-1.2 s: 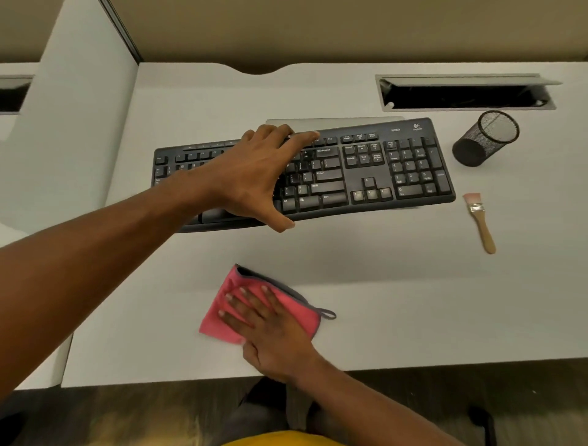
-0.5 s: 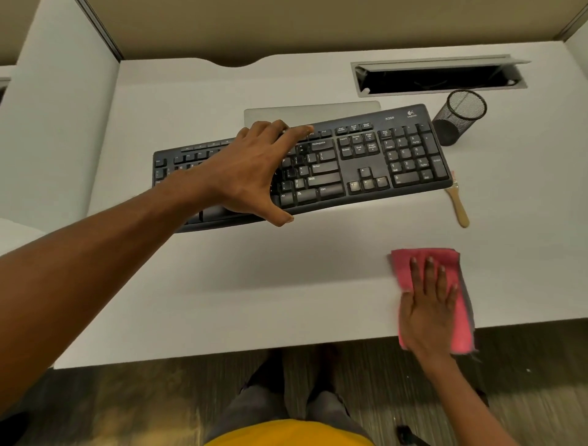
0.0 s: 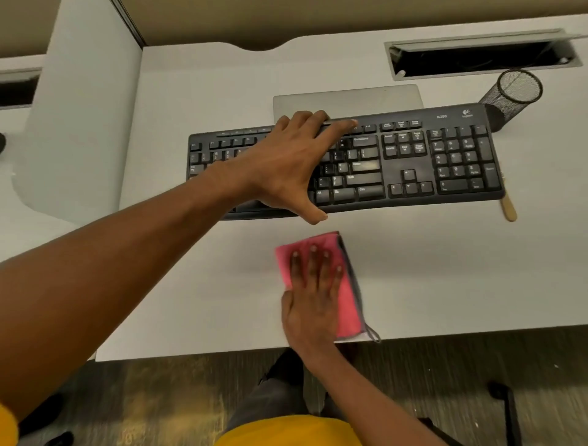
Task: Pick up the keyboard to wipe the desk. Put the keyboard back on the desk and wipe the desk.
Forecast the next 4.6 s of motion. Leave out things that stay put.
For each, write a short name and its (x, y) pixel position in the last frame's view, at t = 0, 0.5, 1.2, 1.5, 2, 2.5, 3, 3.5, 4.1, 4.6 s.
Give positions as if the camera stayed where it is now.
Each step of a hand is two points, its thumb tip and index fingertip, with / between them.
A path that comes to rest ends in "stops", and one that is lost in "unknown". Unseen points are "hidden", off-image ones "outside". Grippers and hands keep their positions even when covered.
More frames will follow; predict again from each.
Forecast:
black keyboard: (342, 164) (338, 172) (333, 230) (342, 244) (347, 246) (350, 245) (347, 241) stops
pink cleaning cloth: (321, 287) (232, 311) (530, 286) outside outside outside outside outside outside outside
left hand: (328, 220)/(346, 126) (327, 223)/(353, 135) (341, 273)/(352, 191) (355, 285)/(362, 207) (361, 282)/(367, 208) (366, 280)/(370, 206) (375, 285)/(374, 206) (428, 265)/(419, 221) (454, 267)/(447, 228) (459, 260)/(448, 220)
right hand: (291, 289)/(306, 252) (222, 344)/(202, 316) (458, 302)/(457, 265) (499, 296)/(501, 263) (525, 287)/(528, 256) (522, 287)/(527, 256) (531, 279)/(526, 252) (529, 269)/(539, 240) (569, 241)/(581, 214) (578, 218)/outside

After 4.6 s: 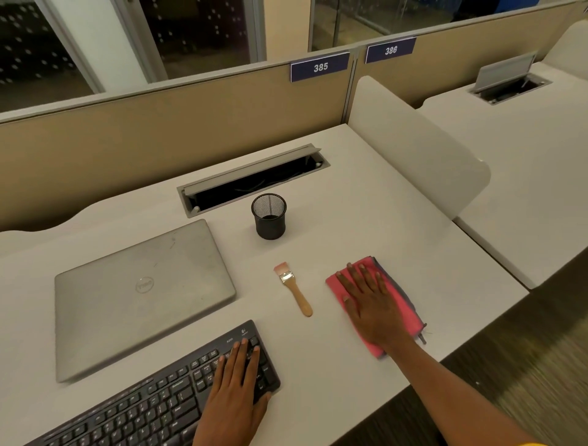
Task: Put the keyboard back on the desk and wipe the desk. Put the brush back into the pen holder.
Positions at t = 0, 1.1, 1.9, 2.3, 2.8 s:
pink cleaning cloth: (375, 305) (375, 304) (347, 273) stops
wooden-handled brush: (294, 289) (294, 289) (288, 277) (292, 251) (268, 182)
left hand: (266, 384)/(250, 343) (274, 366)/(256, 325) (277, 308)/(259, 279) (292, 316)/(274, 307) (292, 309)/(272, 306)
right hand: (351, 295)/(347, 270) (342, 288)/(339, 267) (282, 279)/(291, 267) (285, 250)/(292, 239) (264, 179)/(274, 168)

